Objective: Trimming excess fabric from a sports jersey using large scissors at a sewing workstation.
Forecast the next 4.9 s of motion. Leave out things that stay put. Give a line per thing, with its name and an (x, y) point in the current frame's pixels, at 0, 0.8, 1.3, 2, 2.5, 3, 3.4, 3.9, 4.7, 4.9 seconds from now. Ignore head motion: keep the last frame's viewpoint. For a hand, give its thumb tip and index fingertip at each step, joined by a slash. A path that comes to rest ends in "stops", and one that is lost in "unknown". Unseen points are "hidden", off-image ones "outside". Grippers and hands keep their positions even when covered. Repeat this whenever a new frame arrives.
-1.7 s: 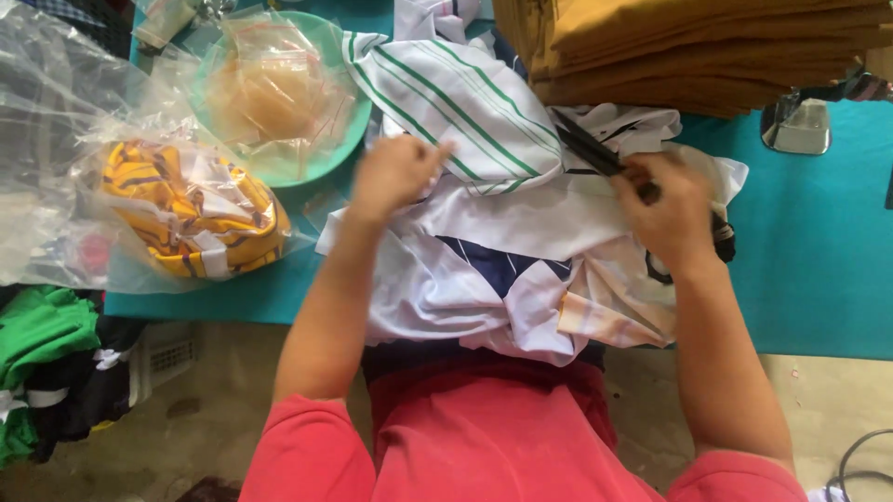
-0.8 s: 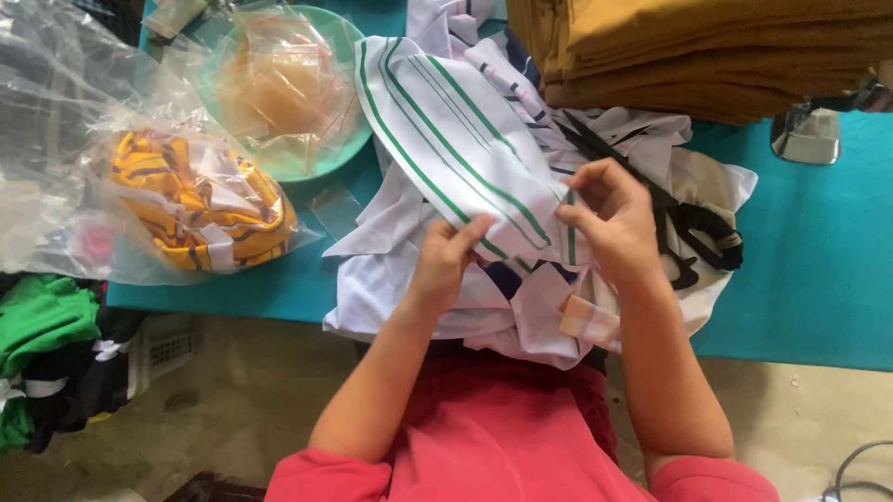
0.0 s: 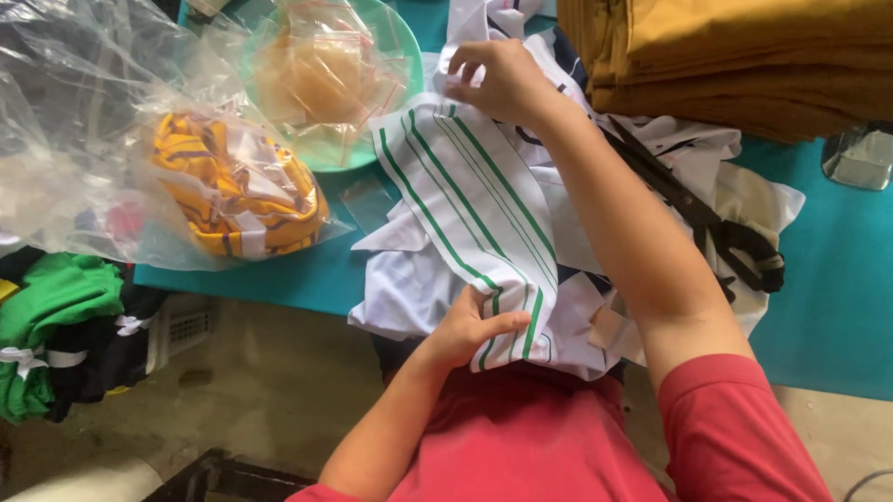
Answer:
white fabric piece with green stripes: (474, 223) (524, 191) (521, 110) (531, 119) (540, 134) (528, 128) (535, 132) (539, 129) (535, 134) (534, 135)
left hand: (530, 317)/(520, 307) (530, 252)/(532, 224) (533, 188)/(533, 168) (528, 211)/(516, 180) (521, 17)/(503, 10) (526, 6)/(514, 4) (516, 231)/(512, 236) (554, 242)/(554, 244) (546, 250)/(556, 243) (551, 252)/(555, 247)
right hand: (445, 99)/(446, 78) (535, 28)/(534, 37) outside (583, 218)/(596, 211) (581, 253)/(597, 213) (588, 252)/(605, 210) (589, 265)/(596, 212) (611, 251)/(608, 206) (674, 202)/(699, 187) (682, 210)/(694, 194)

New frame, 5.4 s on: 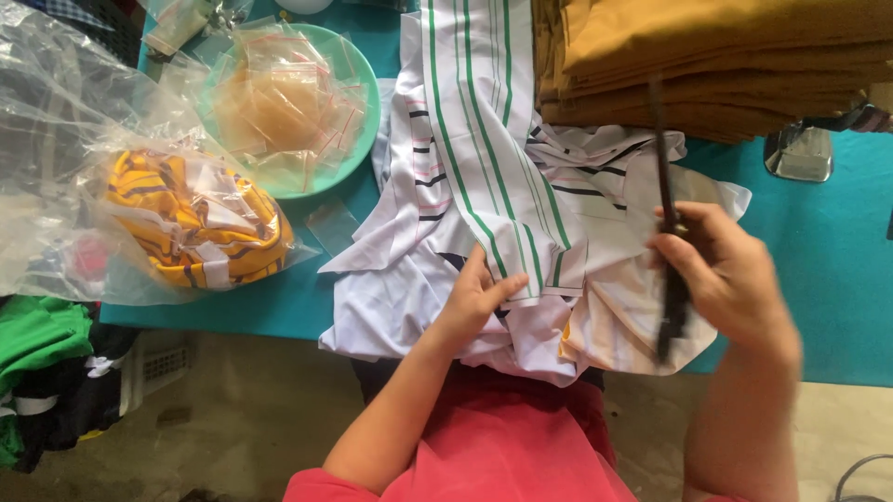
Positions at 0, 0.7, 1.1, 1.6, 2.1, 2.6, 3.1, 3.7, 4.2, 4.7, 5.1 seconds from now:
white fabric piece with green stripes: (488, 146) (482, 120) (476, 128) (485, 118) (488, 107) (480, 105) (469, 114) (490, 128) (488, 126) (438, 111) (439, 109)
large black scissors: (670, 230) (514, 225) (505, 224) (525, 209) (519, 188) (512, 186) (529, 134) (546, 159) (551, 160) (529, 154) (531, 146)
left hand: (523, 275)/(508, 264) (507, 266)/(530, 263) (511, 261)/(521, 260) (534, 252)/(539, 239) (540, 217)/(533, 175) (531, 215)/(524, 182) (489, 188)/(504, 146) (465, 45)/(476, 54) unknown
right hand: (662, 241)/(660, 215) (534, 243)/(529, 208) (526, 329)/(521, 300) (561, 320)/(543, 258) (611, 246)/(536, 216) (559, 259)/(516, 206) (536, 207)/(555, 150) (558, 218)/(556, 164) (564, 221)/(558, 163) (535, 219)/(541, 164) (539, 213)/(543, 161)

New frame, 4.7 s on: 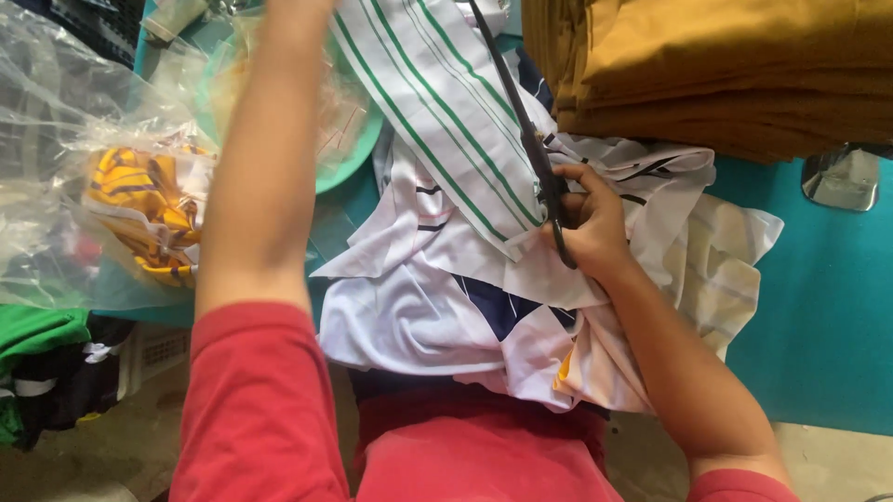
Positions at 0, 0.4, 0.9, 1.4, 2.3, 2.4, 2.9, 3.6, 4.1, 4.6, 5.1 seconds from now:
white fabric piece with green stripes: (444, 109) (445, 108) (448, 111) (447, 97) (459, 127) (461, 127) (464, 144) (461, 136) (452, 107) (459, 118) (453, 116)
large black scissors: (539, 160) (541, 152) (547, 145) (561, 134) (582, 135) (582, 132) (581, 139) (572, 138) (587, 120) (591, 130) (622, 130)
right hand: (540, 229)/(551, 171) (546, 224)/(553, 168) (545, 216)/(559, 167) (538, 205)/(567, 165) (549, 197)/(581, 160) (549, 198)/(580, 160) (550, 199)/(579, 164) (547, 202)/(576, 162) (553, 199)/(582, 159) (556, 201)/(587, 161) (594, 208)/(623, 158)

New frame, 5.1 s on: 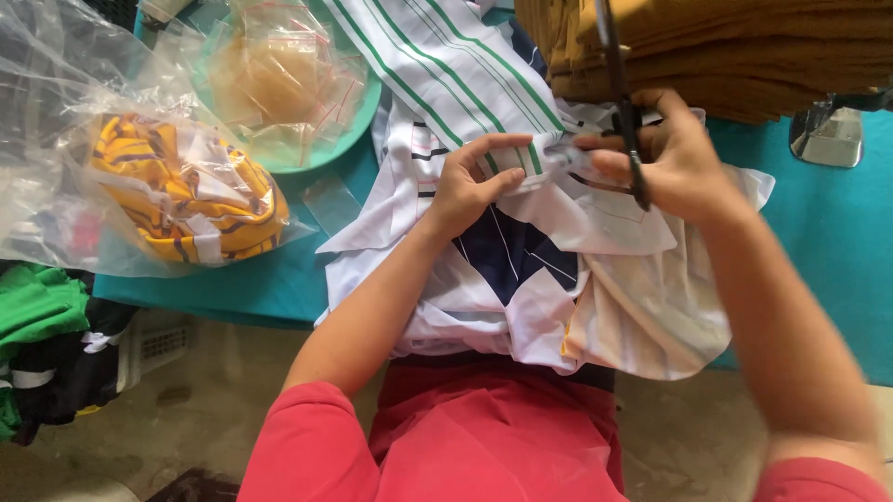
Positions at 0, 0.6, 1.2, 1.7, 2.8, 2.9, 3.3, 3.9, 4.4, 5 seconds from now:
white fabric piece with green stripes: (453, 77) (456, 64) (456, 64) (449, 60) (441, 54) (438, 54) (440, 56) (443, 61) stops
large black scissors: (619, 84) (632, 207) (601, 279) (565, 239) (551, 202) (549, 202) (607, 213) (563, 89) (594, 79) (600, 78)
left hand: (524, 170)/(530, 142) (515, 162)/(520, 123) (522, 166)/(512, 114) (524, 168)/(477, 82) (503, 143)/(462, 71) (498, 142)/(461, 74) (461, 131)/(445, 75) (526, 160)/(480, 79) (519, 158)/(463, 73) (519, 163)/(478, 81)
right hand: (594, 164)/(621, 113) (690, 282)/(617, 227) (665, 347)/(597, 302) (618, 301)/(565, 262) (622, 246)/(556, 231) (622, 246)/(548, 227) (666, 275)/(606, 213) (514, 160)/(560, 83) (528, 154)/(582, 85) (531, 146)/(593, 83)

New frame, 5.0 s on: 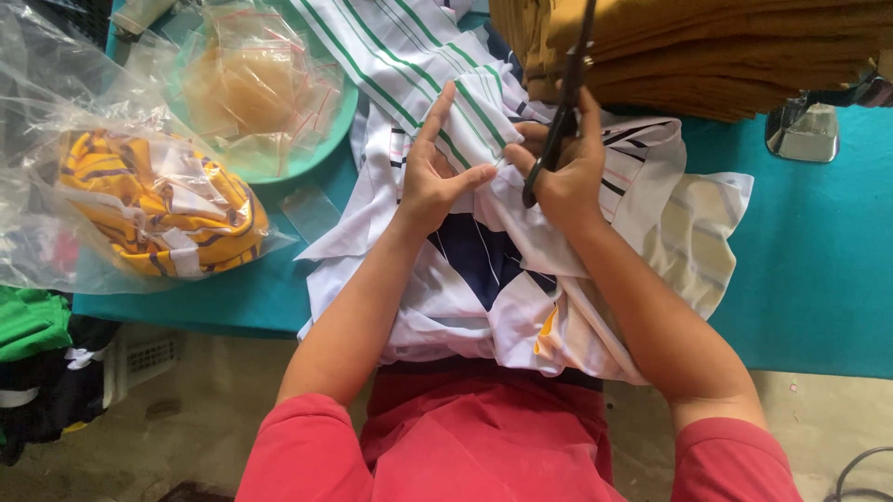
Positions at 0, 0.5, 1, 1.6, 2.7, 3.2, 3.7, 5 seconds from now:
white fabric piece with green stripes: (419, 67) (427, 69) (424, 66) (430, 72) (421, 66) (417, 62) (406, 53) (406, 35)
large black scissors: (572, 81) (615, 72) (616, 72) (621, 72) (616, 116) (580, 233) (539, 203) (500, 151)
left hand: (495, 168)/(451, 86) (492, 157)/(452, 90) (495, 164)/(470, 94) (503, 168)/(491, 116) (475, 144)/(465, 109) (483, 152)/(462, 98) (448, 125)/(429, 75) (477, 86)/(463, 10)
right hand: (507, 150)/(565, 86) (527, 132)/(614, 74) (543, 145)/(609, 79) (551, 142)/(614, 80) (647, 191)/(590, 126) (634, 291)/(578, 244) (585, 258)/(532, 221) (539, 214)/(484, 179)

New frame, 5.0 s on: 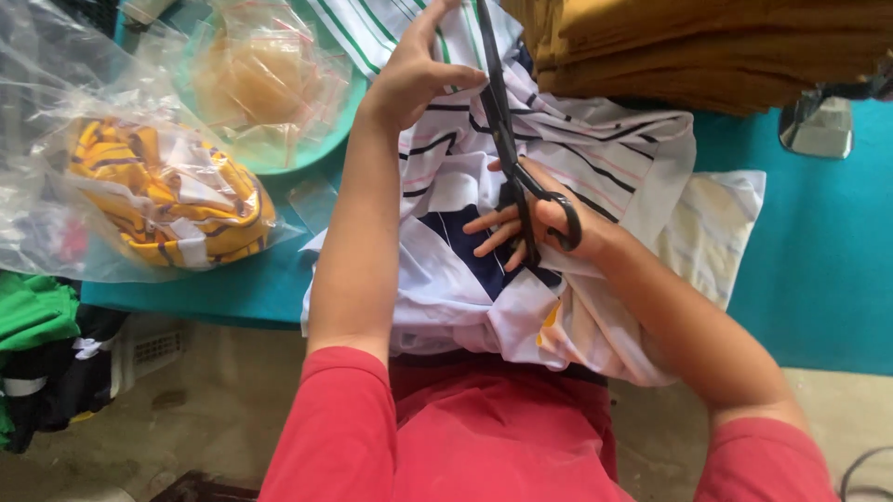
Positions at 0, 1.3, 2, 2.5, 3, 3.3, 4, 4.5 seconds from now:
large black scissors: (505, 142) (491, 130) (490, 128) (488, 126) (491, 125) stops
left hand: (483, 78)/(469, 0) (451, 56)/(419, 1) (458, 80)/(424, 1) (460, 79)/(422, 1) (450, 56)/(437, 8) (443, 40)/(428, 5) (447, 48)/(444, 15) (467, 62)/(444, 9)
right hand: (545, 206)/(489, 171) (506, 191)/(483, 152) (518, 201)/(494, 157) (519, 200)/(493, 160) (523, 193)/(493, 161) (526, 185)/(496, 155) stops

